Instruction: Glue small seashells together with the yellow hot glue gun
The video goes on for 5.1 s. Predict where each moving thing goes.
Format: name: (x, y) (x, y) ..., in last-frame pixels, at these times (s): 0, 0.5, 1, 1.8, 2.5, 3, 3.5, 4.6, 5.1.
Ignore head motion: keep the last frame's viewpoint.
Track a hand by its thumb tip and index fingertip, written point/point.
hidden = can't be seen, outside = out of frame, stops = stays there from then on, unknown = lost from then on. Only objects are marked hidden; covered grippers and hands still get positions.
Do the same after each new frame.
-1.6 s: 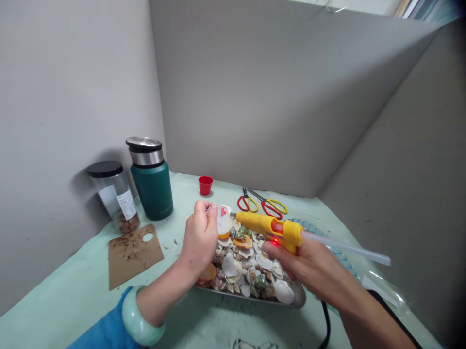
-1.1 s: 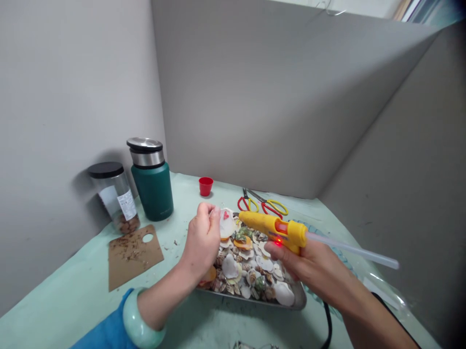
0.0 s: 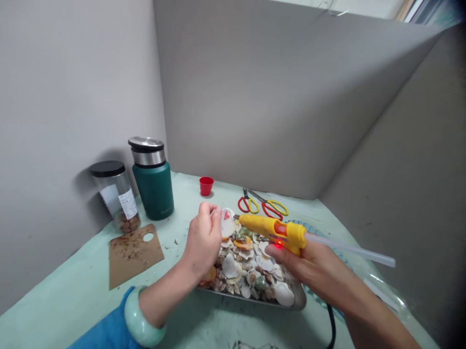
right hand: (268, 248)/(260, 246) (269, 248)/(257, 237) (268, 251)/(256, 235) (269, 249)/(258, 239) (268, 253)/(255, 238) (268, 249)/(255, 234) stops

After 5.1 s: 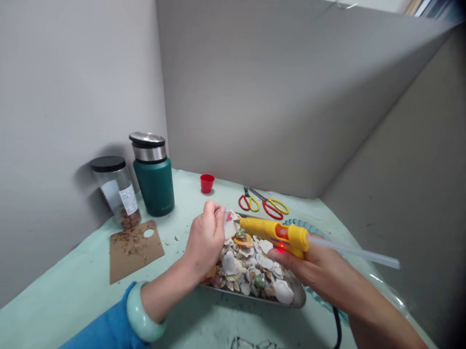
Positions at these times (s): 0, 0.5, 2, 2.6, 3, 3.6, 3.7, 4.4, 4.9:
white seashell with red mark and metal clip: (229, 224) (229, 224) (235, 232) (234, 231) (233, 230) (232, 228) (231, 226) stops
right hand: (270, 251)/(257, 232) (270, 250)/(258, 237) (266, 246)/(253, 225) (267, 247)/(254, 226) (268, 245)/(255, 230) (267, 245)/(256, 226) (269, 245)/(258, 228) (268, 251)/(260, 246) (267, 252)/(257, 241)

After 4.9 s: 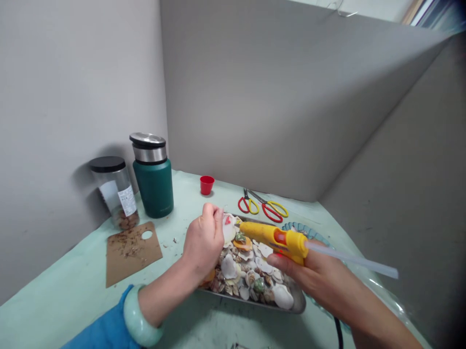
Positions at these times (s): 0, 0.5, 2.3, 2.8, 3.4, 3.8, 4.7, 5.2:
yellow hot glue gun: (280, 238) (278, 239) (273, 281) stops
white seashell with red mark and metal clip: (229, 227) (230, 230) (243, 233) (248, 237) (255, 239) (253, 242) (249, 237) (250, 242)
left hand: (220, 212)/(221, 220) (221, 212)/(221, 220) (225, 224)/(230, 215) (230, 232)/(231, 208) (243, 242)/(244, 215) (238, 232)/(239, 209) (251, 233)/(249, 227) (255, 236)/(255, 236)
right hand: (268, 256)/(257, 245) (269, 257)/(259, 249) (236, 263)/(214, 260) (245, 259)/(239, 277) (245, 256)/(237, 260) (254, 269)/(253, 280) (269, 232)/(267, 239) (269, 235)/(270, 242)

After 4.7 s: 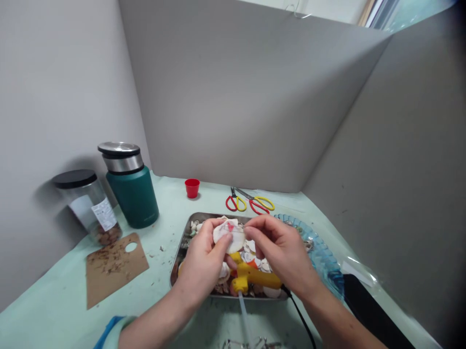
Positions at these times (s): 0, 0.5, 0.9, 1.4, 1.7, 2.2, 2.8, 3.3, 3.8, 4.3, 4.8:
left hand: (231, 231)/(231, 225) (235, 234)/(236, 233) (235, 235)/(237, 234) (235, 230)/(236, 233) (234, 231)/(236, 231) (234, 231)/(234, 236) (227, 221)/(233, 227) (232, 227)/(228, 228) (233, 231)/(230, 231) stops
right hand: (247, 228)/(246, 234) (248, 231)/(250, 237) (245, 231)/(247, 237) (245, 232)/(245, 239) (243, 231)/(249, 240) (241, 233)/(247, 243) (241, 231)/(243, 235) (235, 241)/(238, 244) (240, 237)/(241, 243) stops

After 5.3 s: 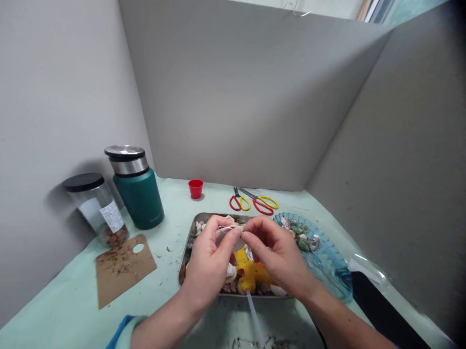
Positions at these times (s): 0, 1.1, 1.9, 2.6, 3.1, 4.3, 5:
white seashell with red mark and metal clip: (232, 235) (239, 227) (237, 229) (235, 216) (238, 219) (245, 234) (242, 238)
left hand: (238, 226)/(236, 229) (237, 228)/(239, 225) (242, 226)/(243, 233) (228, 218)/(231, 215) (230, 226)/(227, 222) (246, 237)/(243, 222) (247, 234)/(247, 224)
right hand: (245, 233)/(245, 236) (255, 233)/(254, 235) (248, 230)/(254, 240) (251, 229)/(256, 233) (247, 245)/(239, 240) (264, 230)/(256, 222) (259, 235)/(256, 234)

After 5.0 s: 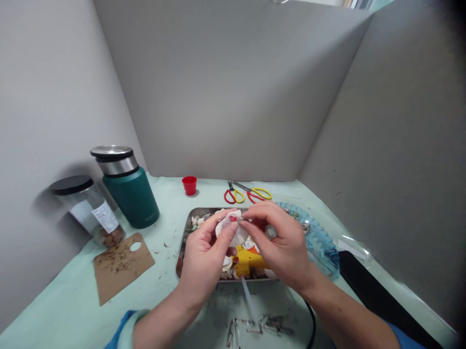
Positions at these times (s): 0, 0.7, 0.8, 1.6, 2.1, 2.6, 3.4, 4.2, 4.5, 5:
yellow hot glue gun: (247, 261) (247, 261) (247, 261) (247, 261) (247, 261) (247, 261) (259, 208) (238, 256) (242, 260) (242, 260)
white seashell with red mark and metal clip: (232, 227) (231, 225) (231, 225) (228, 223) (227, 225) (224, 225) (203, 211) (213, 216) (226, 227) (227, 225)
left hand: (236, 222)/(237, 213) (238, 226)/(242, 214) (238, 227)/(242, 214) (233, 225)/(238, 219) (233, 217)/(238, 214) (222, 211)/(228, 212) (204, 199)/(207, 198) (218, 207)/(221, 206) (229, 214)/(233, 216) (236, 219)/(236, 215)
right hand: (247, 222)/(244, 221) (249, 227)/(244, 225) (249, 227)/(245, 224) (243, 228)/(239, 223) (240, 225)/(236, 214) (241, 221)/(239, 215) (270, 224)/(261, 215) (252, 266)/(242, 252) (242, 232)/(242, 230) (240, 228)/(244, 230)

